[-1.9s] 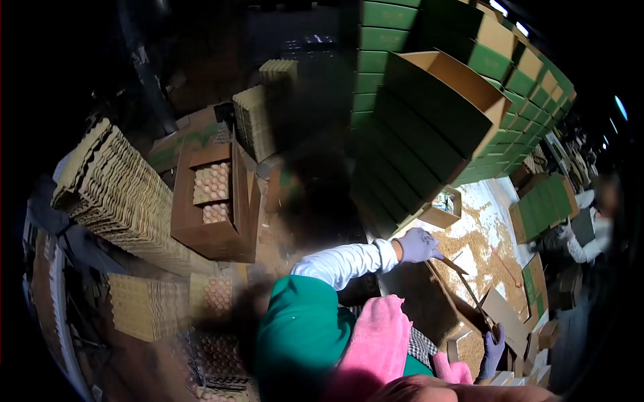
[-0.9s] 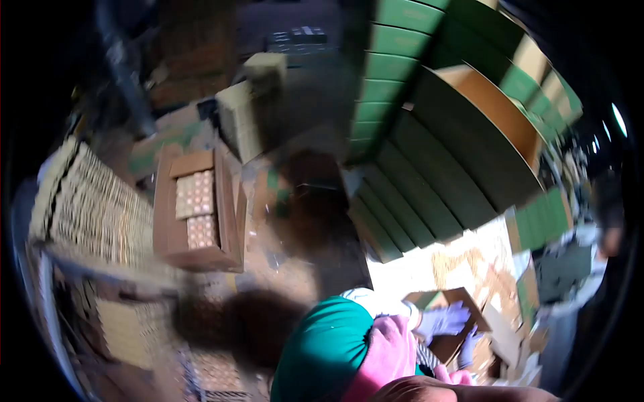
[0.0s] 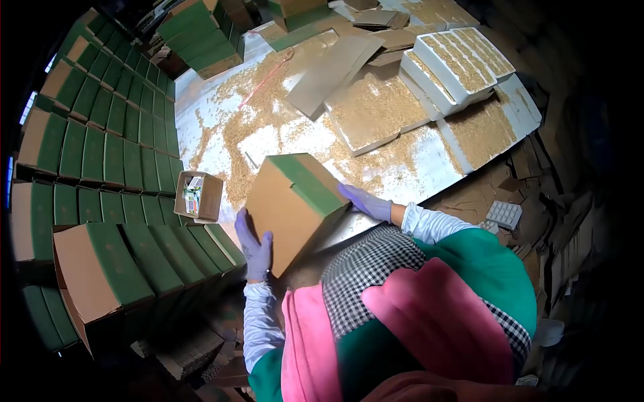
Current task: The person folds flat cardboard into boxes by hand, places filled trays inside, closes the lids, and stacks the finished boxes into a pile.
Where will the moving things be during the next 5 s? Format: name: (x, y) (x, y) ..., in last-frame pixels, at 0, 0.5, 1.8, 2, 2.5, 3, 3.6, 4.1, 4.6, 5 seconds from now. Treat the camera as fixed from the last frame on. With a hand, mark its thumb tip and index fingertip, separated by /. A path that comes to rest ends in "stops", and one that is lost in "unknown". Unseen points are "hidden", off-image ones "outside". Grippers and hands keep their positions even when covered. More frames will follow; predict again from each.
green and brown cardboard box: (294, 209) (301, 210) (292, 184) (282, 198) (315, 178) stops
foam tray filled with husks: (374, 109) (374, 109) (346, 150) (318, 165) (322, 181) (319, 182) hidden hidden hidden hidden
brown cardboard sheet: (330, 72) (330, 72) (330, 72) (330, 72) (330, 72) (324, 70) (302, 178) (313, 179) (307, 185) (306, 179)
left hand: (268, 230)/(246, 211) (267, 240)/(247, 229) (268, 179)/(259, 174) (264, 186)/(256, 177) (190, 191)/(190, 195) (193, 196)/(190, 204) (257, 209)/(253, 203) (309, 198)/(296, 184) (289, 204)/(271, 210) (303, 200)/(281, 202)
right hand: (335, 182)/(332, 174) (330, 177)/(325, 176) (366, 128)/(371, 106) (324, 139)/(337, 116) (331, 161)/(334, 132) (319, 90)/(305, 80) (327, 193)/(307, 190) (332, 195)/(308, 168) (340, 173)/(325, 149) (341, 151)/(343, 139)

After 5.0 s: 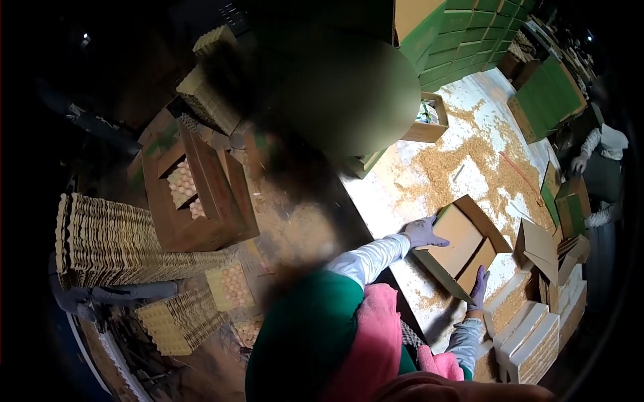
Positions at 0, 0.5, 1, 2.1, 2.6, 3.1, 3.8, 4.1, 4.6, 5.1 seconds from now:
green and brown cardboard box: (458, 249) (582, 151) hidden hidden hidden hidden hidden hidden hidden hidden
stack of green boxes: (352, 90) (352, 90) (378, 22) (402, 50) hidden hidden hidden hidden hidden hidden
flattened green and brown carton: hidden hidden hidden hidden hidden hidden (264, 153) (240, 149) (235, 113) hidden
pale plastic strap: hidden hidden hidden hidden hidden hidden (305, 142) (305, 142) (311, 152) (327, 155)
left hand: (447, 246)/(434, 216) outside outside (213, 39)/(215, 28) (226, 169)/(220, 176) (229, 164)/(230, 165) (254, 166)/(253, 170) (236, 155)/(234, 157) (221, 128)/(221, 129) (280, 109)/(280, 103)
right hand: (480, 269)/(485, 266) (573, 226)/(572, 199) outside (336, 100)/(332, 102) (253, 122)/(257, 127) (249, 133)/(252, 134) (277, 160)/(283, 159) (293, 146)/(298, 148) (313, 137)/(320, 132) (328, 146)/(330, 151)

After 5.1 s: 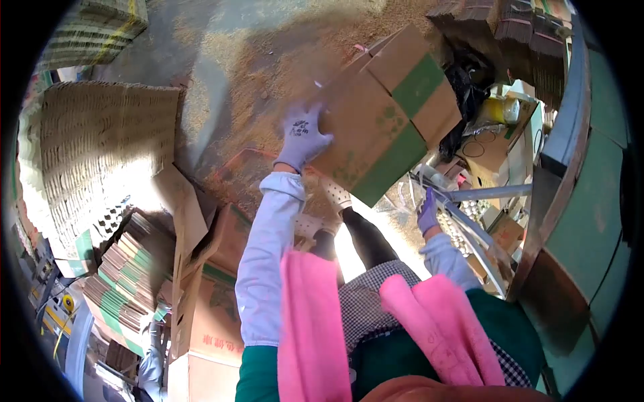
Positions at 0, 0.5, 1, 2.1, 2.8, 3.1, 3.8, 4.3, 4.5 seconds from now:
small carton of leaflets: (564, 263) (564, 263) (564, 263) (564, 263) (564, 263) (564, 263) (564, 263) (557, 276) (528, 316)
bundle of flattened boxes: (382, 116) (380, 122) (376, 179) outside (483, 327) (496, 299) stops
green and brown cardboard box: hidden hidden hidden hidden hidden hidden (542, 340) (581, 286) (577, 265)
left hand: (335, 134)/(316, 102) (343, 130)/(321, 118) (347, 326)/(339, 292) outside (467, 373)/(470, 365) (492, 346)/(491, 334) (536, 332)/(546, 327) (549, 310)/(552, 310) (522, 346)/(523, 345)
right hand: (429, 187)/(425, 185) (421, 158)/(397, 149) (431, 232)/(413, 224) outside (506, 370)/(519, 353) (524, 336)/(536, 324) (529, 354)/(535, 349) (575, 296)/(572, 294) (568, 276)/(568, 270)

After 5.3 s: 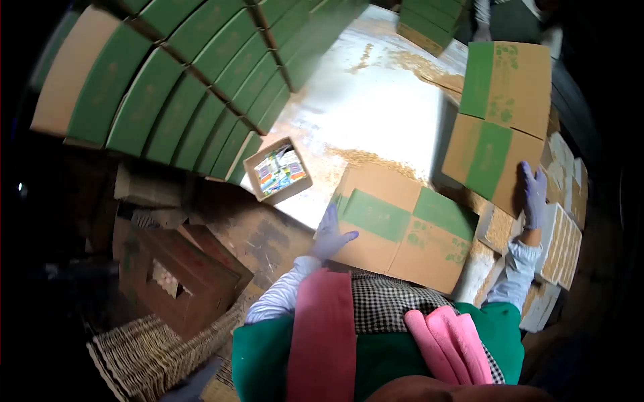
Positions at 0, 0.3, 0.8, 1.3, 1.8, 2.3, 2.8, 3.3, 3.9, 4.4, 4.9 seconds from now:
green and brown cardboard box: (500, 123) (428, 190) (431, 237) (412, 243) (418, 229) (401, 233) (410, 246) (437, 229) (435, 235) (446, 231) (446, 231)
foam tray filled with husks: (555, 244) (555, 244) (555, 244) (555, 244) (555, 244) (555, 244) (555, 244) (551, 261) (460, 237) (444, 231) (446, 228)
left hand: (355, 232)/(329, 203) (387, 250)/(334, 206) (388, 262)/(375, 248) (419, 253)/(411, 214) (418, 240)/(427, 223) (381, 253)/(376, 207) (373, 231)/(366, 197) (411, 206)/(415, 173) (421, 191)/(423, 167) (267, 166)/(263, 168) (274, 171)/(265, 175)
right hand: (523, 166)/(519, 168) (508, 232)/(508, 218) (478, 255)/(483, 235) (414, 249)/(413, 223) (442, 226)/(446, 198) (458, 249)/(449, 235) (505, 293)/(501, 267) (546, 283)/(547, 279) (492, 239)/(503, 221) (475, 235)/(491, 213) (500, 156)/(514, 142)

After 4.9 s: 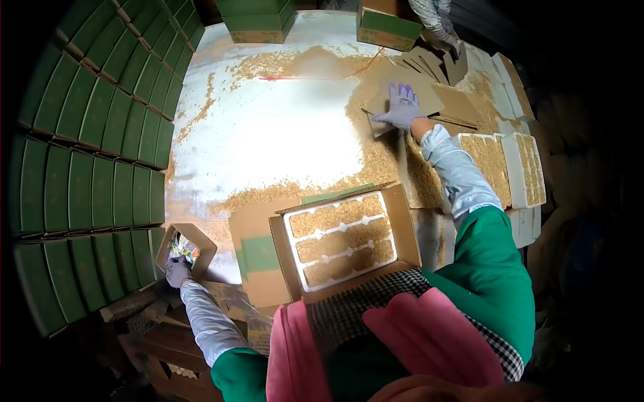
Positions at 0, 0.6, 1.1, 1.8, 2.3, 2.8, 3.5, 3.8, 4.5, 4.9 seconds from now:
green and brown cardboard box: (344, 243) (344, 243) (344, 243) (322, 229) (231, 150) stops
brown cardboard sheet: (408, 98) (395, 88) (341, 238) (326, 232) (224, 150) (228, 147) stops
green and brown cardboard box: hidden hidden hidden hidden hidden (340, 236) (373, 251) (373, 265) (370, 221) (351, 244)
left hand: (181, 255)/(177, 261) (331, 270)/(333, 256) (321, 265)/(323, 249) (282, 247)/(265, 221) (263, 254)/(246, 242) (292, 290)/(276, 265) (355, 273)/(369, 240) (354, 254)/(357, 227) (276, 238)/(279, 219) (293, 245)/(280, 213)
right hand: (381, 117)/(393, 89) (436, 129)/(450, 97) (379, 250)/(381, 228) (358, 227)/(358, 204) (261, 150)/(277, 134) (390, 286)/(417, 249) (390, 237)/(435, 188) (451, 243)/(478, 225) (335, 304)/(337, 262) (499, 202)/(490, 201)

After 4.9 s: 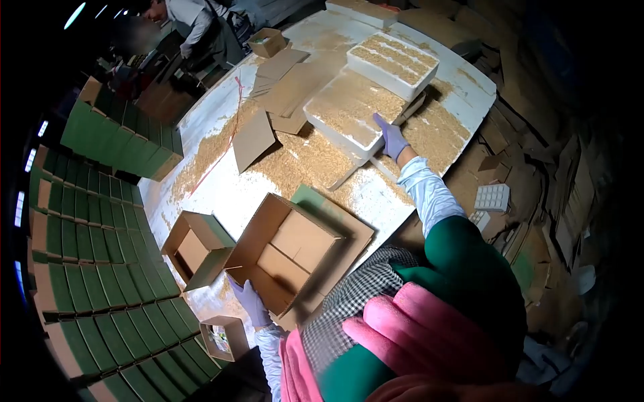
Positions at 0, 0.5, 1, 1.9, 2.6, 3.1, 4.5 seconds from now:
green and brown cardboard box: (285, 254) (284, 242) (275, 287) (275, 240) (275, 240) (275, 240) (163, 266)
foam tray filled with husks: (352, 111) (331, 148) (270, 241) (274, 243) (274, 243) hidden hidden
brown cardboard sheet: (254, 141) (254, 141) (254, 141) (241, 148) (230, 124) (273, 240) (163, 264)
left hand: (248, 282)/(229, 268) (242, 261)/(227, 256) (229, 264)/(224, 253) (242, 334)/(242, 335) (202, 309)/(204, 310) (276, 275)/(260, 259) (178, 291)/(187, 285)
right hand: (373, 116)/(373, 122) (369, 142)/(360, 137) (265, 226)/(273, 186) (236, 173)/(231, 160) (252, 134)/(252, 122) (318, 243)/(309, 244) (183, 239)/(187, 228)

